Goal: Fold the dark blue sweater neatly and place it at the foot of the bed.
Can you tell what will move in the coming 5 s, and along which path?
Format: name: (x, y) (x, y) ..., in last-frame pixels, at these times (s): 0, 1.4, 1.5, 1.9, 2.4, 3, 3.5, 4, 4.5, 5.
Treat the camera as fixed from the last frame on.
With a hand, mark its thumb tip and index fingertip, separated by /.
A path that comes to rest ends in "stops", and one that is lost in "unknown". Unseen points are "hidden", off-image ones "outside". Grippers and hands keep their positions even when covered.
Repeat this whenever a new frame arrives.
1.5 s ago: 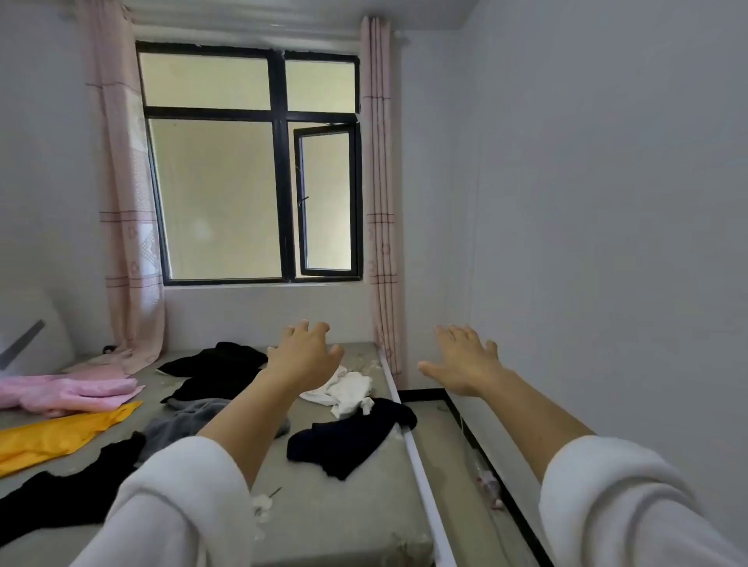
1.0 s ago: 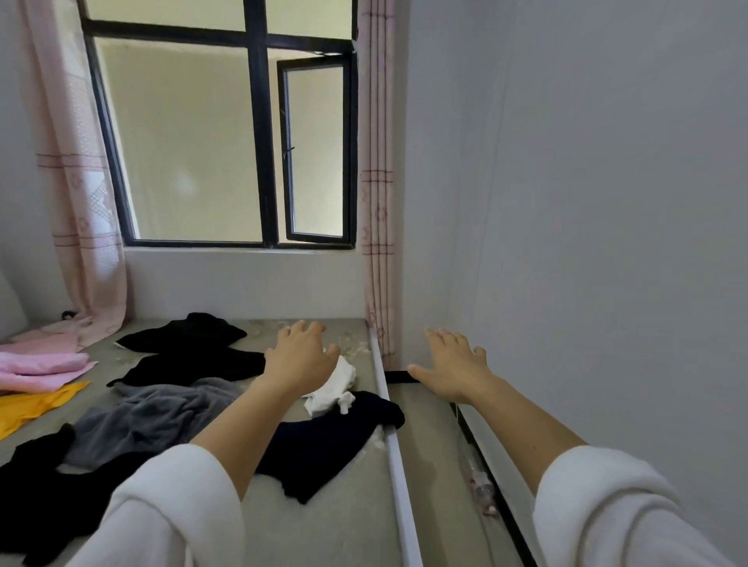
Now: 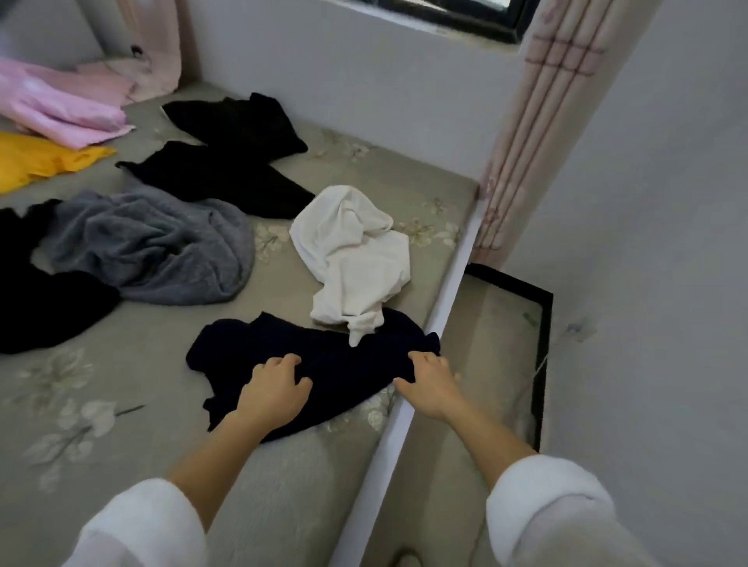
dark blue sweater: (316, 365) (258, 380) (252, 366) (247, 367) (236, 345) (243, 352) (222, 298) (237, 307) (177, 268) (184, 263)
left hand: (308, 374)/(297, 351) (233, 394)/(235, 397) (232, 418)/(223, 397) (201, 442)/(162, 472) (238, 385)/(237, 383) (224, 394)/(207, 387) (108, 214)/(125, 241) outside/(20, 164) outside outside
right hand: (396, 375)/(408, 354) (279, 320)/(283, 327) (263, 302)/(264, 308) (281, 349)/(277, 339) (225, 348)/(232, 363) (212, 330)/(200, 341) (222, 259)/(208, 241) (178, 232)/(179, 241) (158, 135)/(146, 143) (227, 102)/(196, 98)

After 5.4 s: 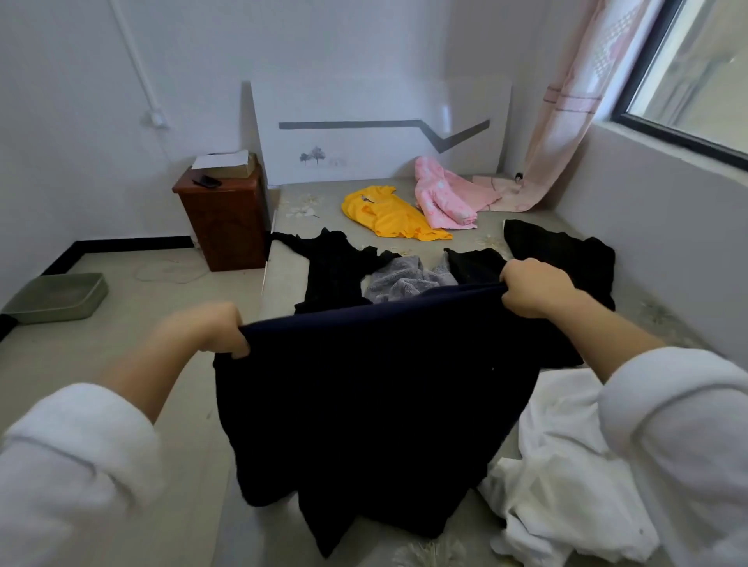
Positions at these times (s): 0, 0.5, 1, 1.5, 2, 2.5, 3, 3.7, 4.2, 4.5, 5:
dark blue sweater: (374, 403) (360, 270) (356, 419) (363, 475) (362, 481) (366, 479) (361, 446) (341, 439) (341, 468) (341, 468) (350, 469)
left hand: (243, 348)/(234, 346) (234, 267)/(235, 258) (236, 517)/(240, 505) outside outside (305, 437)/(297, 428) (300, 362)/(293, 364) (302, 375)/(287, 358) (355, 456)/(346, 435) (404, 507)/(389, 476) (446, 543)/(435, 481)
right hand: (508, 293)/(508, 287) (506, 253)/(489, 231) (482, 467)/(466, 436) outside/(483, 558) outside (410, 431)/(409, 423) (409, 355)/(412, 357) (381, 366)/(392, 341) (398, 434)/(402, 413) (451, 444)/(455, 424) (478, 426)/(484, 426)

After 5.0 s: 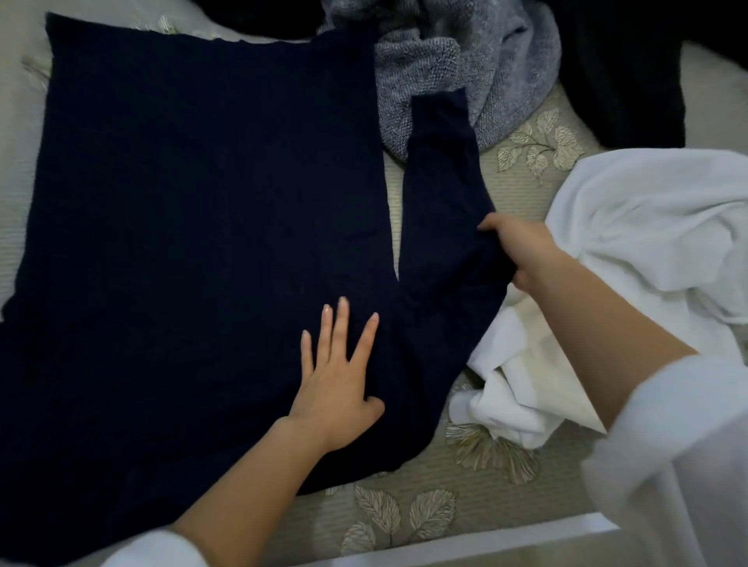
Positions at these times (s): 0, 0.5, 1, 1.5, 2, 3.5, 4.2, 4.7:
dark blue sweater: (216, 275) (204, 273) (206, 269) (218, 244) (225, 270) (196, 266) (187, 268) (54, 285)
left hand: (376, 394)/(375, 310) (388, 412)/(407, 349) (353, 415)/(384, 392) (370, 215)/(351, 176) (223, 199)/(233, 203) (154, 320)/(151, 271) outside outside
right hand: (476, 228)/(485, 231) (461, 133)/(453, 159) (381, 287)/(385, 278) (346, 311)/(352, 271) (312, 354)/(306, 334) (232, 340)/(242, 281) (80, 416)/(76, 351) (99, 366)/(109, 322)

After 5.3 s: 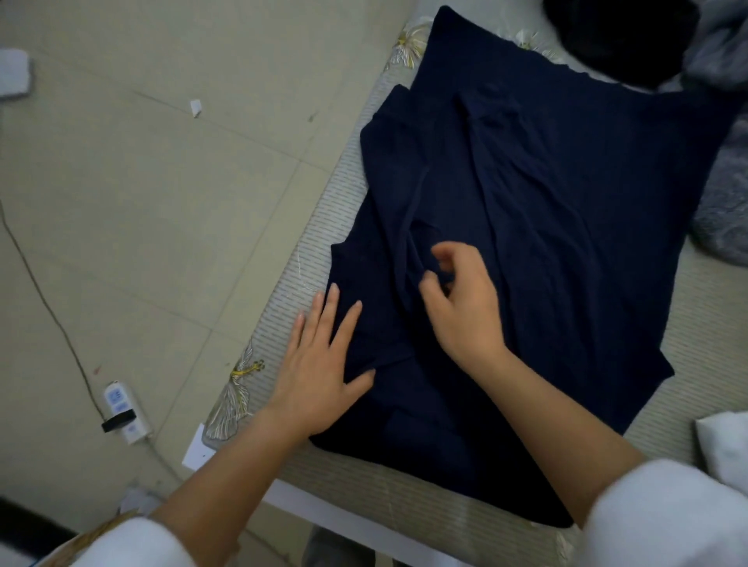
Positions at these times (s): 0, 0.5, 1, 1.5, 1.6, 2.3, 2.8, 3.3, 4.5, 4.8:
dark blue sweater: (514, 263) (506, 257) (507, 260) (502, 266) (508, 263) (510, 275) (512, 287) (515, 291) (528, 296) (522, 271)
left hand: (374, 365)/(355, 297) (379, 363)/(353, 301) (381, 359)/(353, 296) (387, 362)/(355, 296) (388, 361)/(354, 295) (384, 363)/(360, 300) (368, 528)/(403, 468) (350, 414)/(406, 397) (436, 220)/(453, 239) (466, 130)/(467, 137)
right hand: (425, 270)/(432, 245) (516, 200)/(524, 185) (592, 86)/(593, 73) (631, 230)/(642, 220) (637, 228)/(657, 222) (520, 427)/(539, 375) outside/(511, 497) (549, 503)/(530, 444) (675, 310)/(697, 312) (654, 235)/(652, 232)

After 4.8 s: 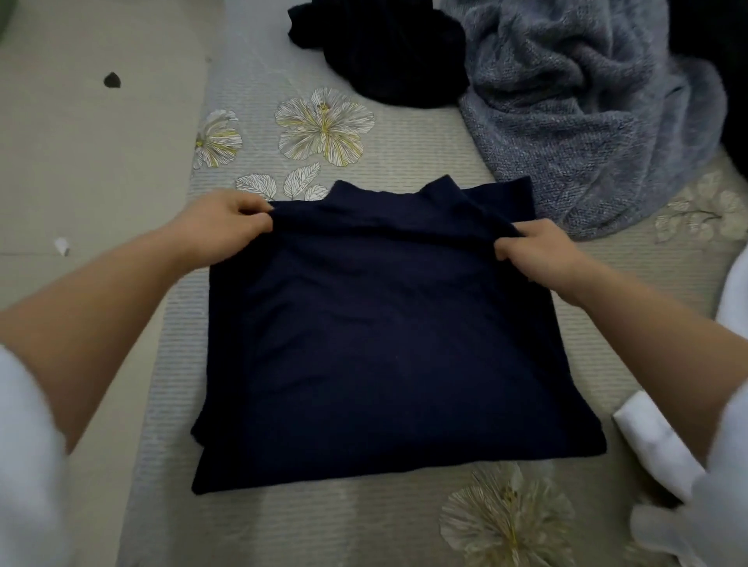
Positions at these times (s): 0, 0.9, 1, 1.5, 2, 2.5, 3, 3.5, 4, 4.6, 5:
dark blue sweater: (392, 333) (386, 327) (386, 327) (378, 325) (388, 384) (379, 378) (357, 379) (281, 378) (270, 362) (277, 361) (298, 427)
left hand: (269, 224)/(278, 227) (325, 375)/(300, 333) (310, 390)/(278, 349) (479, 471)/(467, 397) (359, 541)/(418, 483) (522, 560)/(514, 477) (516, 556)/(530, 505) (218, 495)/(209, 489) (127, 475)/(94, 472) (231, 457)/(139, 449) (150, 498)/(69, 485)
right hand: (496, 253)/(491, 253) (446, 362)/(452, 311) (467, 371)/(475, 319) (544, 388)/(571, 365) outside (543, 353)/(537, 357) (508, 320)/(521, 301) (345, 232)/(372, 207) (242, 222)/(274, 170) (320, 256)/(345, 214) (416, 395)/(433, 380)

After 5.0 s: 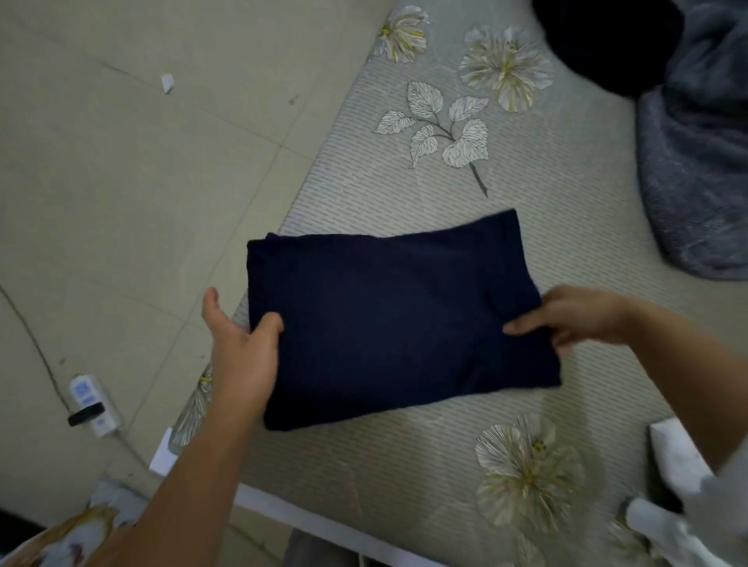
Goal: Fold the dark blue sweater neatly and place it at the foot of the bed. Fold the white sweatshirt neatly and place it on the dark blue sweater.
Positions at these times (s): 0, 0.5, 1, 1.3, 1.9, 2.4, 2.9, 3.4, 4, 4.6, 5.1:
dark blue sweater: (397, 318) (405, 344) outside outside outside outside outside outside stops
white sweatshirt: (684, 497) (684, 497) (684, 497) (684, 497) (684, 497) (684, 497) (684, 497) (684, 497) (684, 497) (684, 497) outside
left hand: (275, 317)/(212, 280) (290, 349)/(293, 334) (546, 557)/(537, 506) outside outside outside outside outside outside outside outside
right hand: (507, 334)/(514, 331) (514, 325)/(512, 317) outside outside outside outside outside outside outside outside outside

